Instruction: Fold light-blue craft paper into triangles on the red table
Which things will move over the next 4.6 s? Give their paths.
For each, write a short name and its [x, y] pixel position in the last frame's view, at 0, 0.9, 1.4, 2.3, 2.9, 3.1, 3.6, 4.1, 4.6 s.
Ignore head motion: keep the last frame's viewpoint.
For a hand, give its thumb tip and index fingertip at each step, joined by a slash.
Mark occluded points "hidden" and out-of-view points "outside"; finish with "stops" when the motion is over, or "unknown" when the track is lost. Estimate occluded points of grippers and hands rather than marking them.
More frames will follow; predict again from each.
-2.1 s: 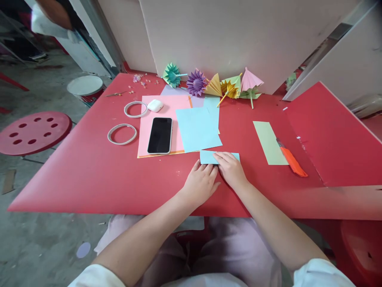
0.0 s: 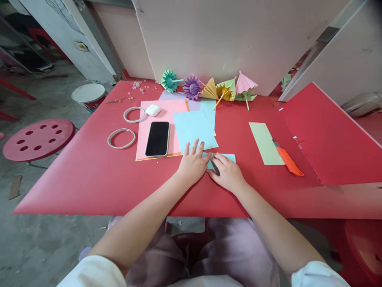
left hand: [206, 160]/[211, 153] [209, 162]/[210, 151] [234, 209]/[235, 191] [236, 211]/[236, 191] [229, 199]/[230, 188] [219, 185]/[220, 175] [219, 188]/[219, 176] [205, 161]/[208, 159] [209, 163]/[212, 158]
right hand: [211, 169]/[210, 159] [211, 168]/[210, 159] [216, 169]/[211, 159] [218, 165]/[211, 164] [222, 163]/[212, 158] [220, 162]/[212, 158] [221, 163]/[212, 158] [221, 168]/[211, 163] [220, 168]/[211, 164]

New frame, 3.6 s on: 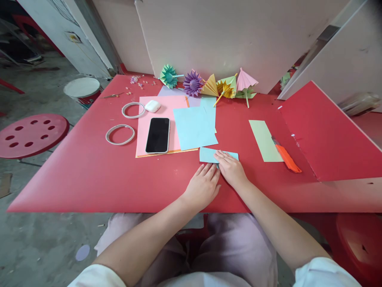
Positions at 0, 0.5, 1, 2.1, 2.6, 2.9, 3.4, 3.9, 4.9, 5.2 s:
folded light-blue paper: [217, 157] [216, 161] [216, 162] [216, 162] [214, 162] [213, 163] [222, 171] [224, 166] [217, 162] [218, 163]
left hand: [220, 184]/[220, 173] [206, 158]/[209, 156] [210, 160]/[213, 155] [210, 165]/[214, 160] [206, 166]/[210, 160] [199, 166]/[203, 159] [219, 185]/[219, 173] [223, 186]/[220, 169] [222, 185]/[217, 174] [224, 184]/[223, 177]
right hand: [221, 160]/[212, 155] [221, 165]/[212, 160] [221, 165]/[211, 161] [219, 165]/[212, 160] [221, 164]/[212, 160] [220, 165]/[211, 161] [220, 158]/[214, 157] [220, 148]/[216, 148] [226, 167]/[218, 162] [230, 167]/[223, 162]

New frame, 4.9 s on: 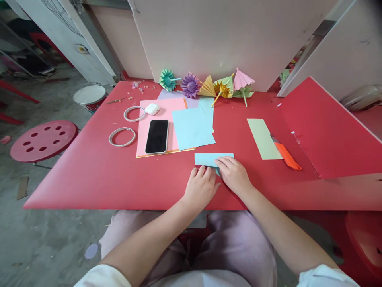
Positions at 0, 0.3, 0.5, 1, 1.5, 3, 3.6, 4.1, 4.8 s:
folded light-blue paper: [214, 161] [215, 162] [217, 162] [217, 162] [216, 164] [226, 168] [222, 167] [219, 166] [213, 184]
left hand: [219, 183]/[215, 172] [221, 182]/[220, 175] [225, 182]/[219, 161] [224, 182]/[217, 158] [223, 182]/[217, 162] [230, 169]/[223, 155] [222, 167]/[219, 154] [213, 167]/[208, 153] [206, 179]/[205, 161]
right hand: [223, 165]/[215, 161] [227, 165]/[220, 160] [225, 165]/[220, 161] [220, 168]/[219, 163] [220, 159]/[213, 154] [232, 164]/[227, 153] [226, 163]/[221, 154] [225, 162]/[223, 152] [235, 186]/[232, 174]

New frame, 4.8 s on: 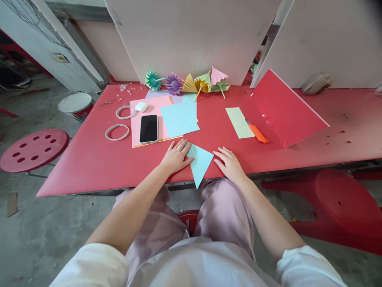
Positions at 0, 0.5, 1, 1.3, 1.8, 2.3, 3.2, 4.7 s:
folded light-blue paper: [199, 161] [197, 160] [201, 151] [201, 152] [202, 149] [198, 156] [198, 163] [196, 159]
left hand: [193, 157]/[191, 144] [190, 155]/[190, 143] [198, 173]/[202, 168] [198, 171]/[203, 165] [212, 167]/[210, 154] [198, 165]/[203, 161] [202, 161]/[203, 148] [186, 145]/[189, 140]
right hand: [217, 159]/[214, 152] [204, 165]/[203, 155] [216, 148]/[215, 148] [217, 146]/[216, 146] [215, 149]/[215, 145] [206, 163]/[203, 155] [206, 164]/[202, 157] unknown

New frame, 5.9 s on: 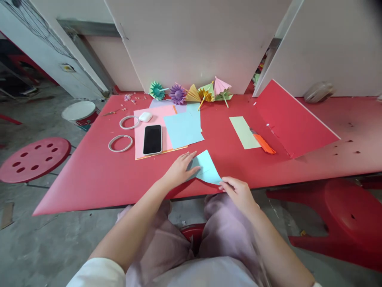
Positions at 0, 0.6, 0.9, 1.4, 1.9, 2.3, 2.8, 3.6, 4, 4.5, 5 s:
folded light-blue paper: [205, 167] [190, 140] [190, 144] [191, 143] [193, 146] [195, 149] [201, 146] [194, 153] [193, 153] [195, 159] [196, 151]
left hand: [199, 168]/[199, 155] [188, 141]/[188, 144] [186, 144]/[187, 147] [186, 145]/[187, 148] [186, 149]/[187, 151] [189, 150]/[189, 154] [185, 149]/[183, 158] [177, 150]/[180, 157] [179, 150]/[180, 158] [185, 149]/[188, 149] [173, 148]/[176, 150]
right hand: [221, 184]/[219, 184] [198, 139]/[198, 143] [217, 132]/[217, 132] [226, 129]/[221, 132] [224, 134]/[223, 135] [232, 132]/[231, 129] [218, 136]/[217, 135] [210, 140]/[207, 142] [202, 139]/[198, 139] [192, 146]/[190, 151] [203, 143]/[201, 147]

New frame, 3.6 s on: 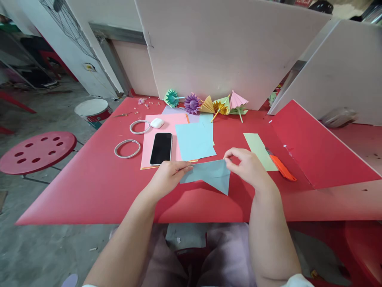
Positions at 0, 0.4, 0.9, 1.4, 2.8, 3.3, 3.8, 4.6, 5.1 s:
folded light-blue paper: [210, 173] [210, 173] [209, 179] [212, 171] [206, 170] [202, 172] [207, 173] [207, 174] [208, 176]
left hand: [192, 168]/[192, 174] [193, 168]/[193, 175] [199, 167]/[202, 166] [187, 164]/[190, 166] [199, 167]/[203, 165] [198, 166]/[201, 164] [197, 166]/[200, 165] [196, 165]/[199, 164] [194, 165]/[197, 166]
right hand: [229, 160]/[226, 162] [222, 160]/[217, 158] [209, 164]/[205, 169] [221, 163]/[217, 167] [211, 161]/[208, 161] [211, 161]/[207, 162] [214, 164]/[212, 166] [211, 163]/[207, 164] [216, 165]/[214, 166]

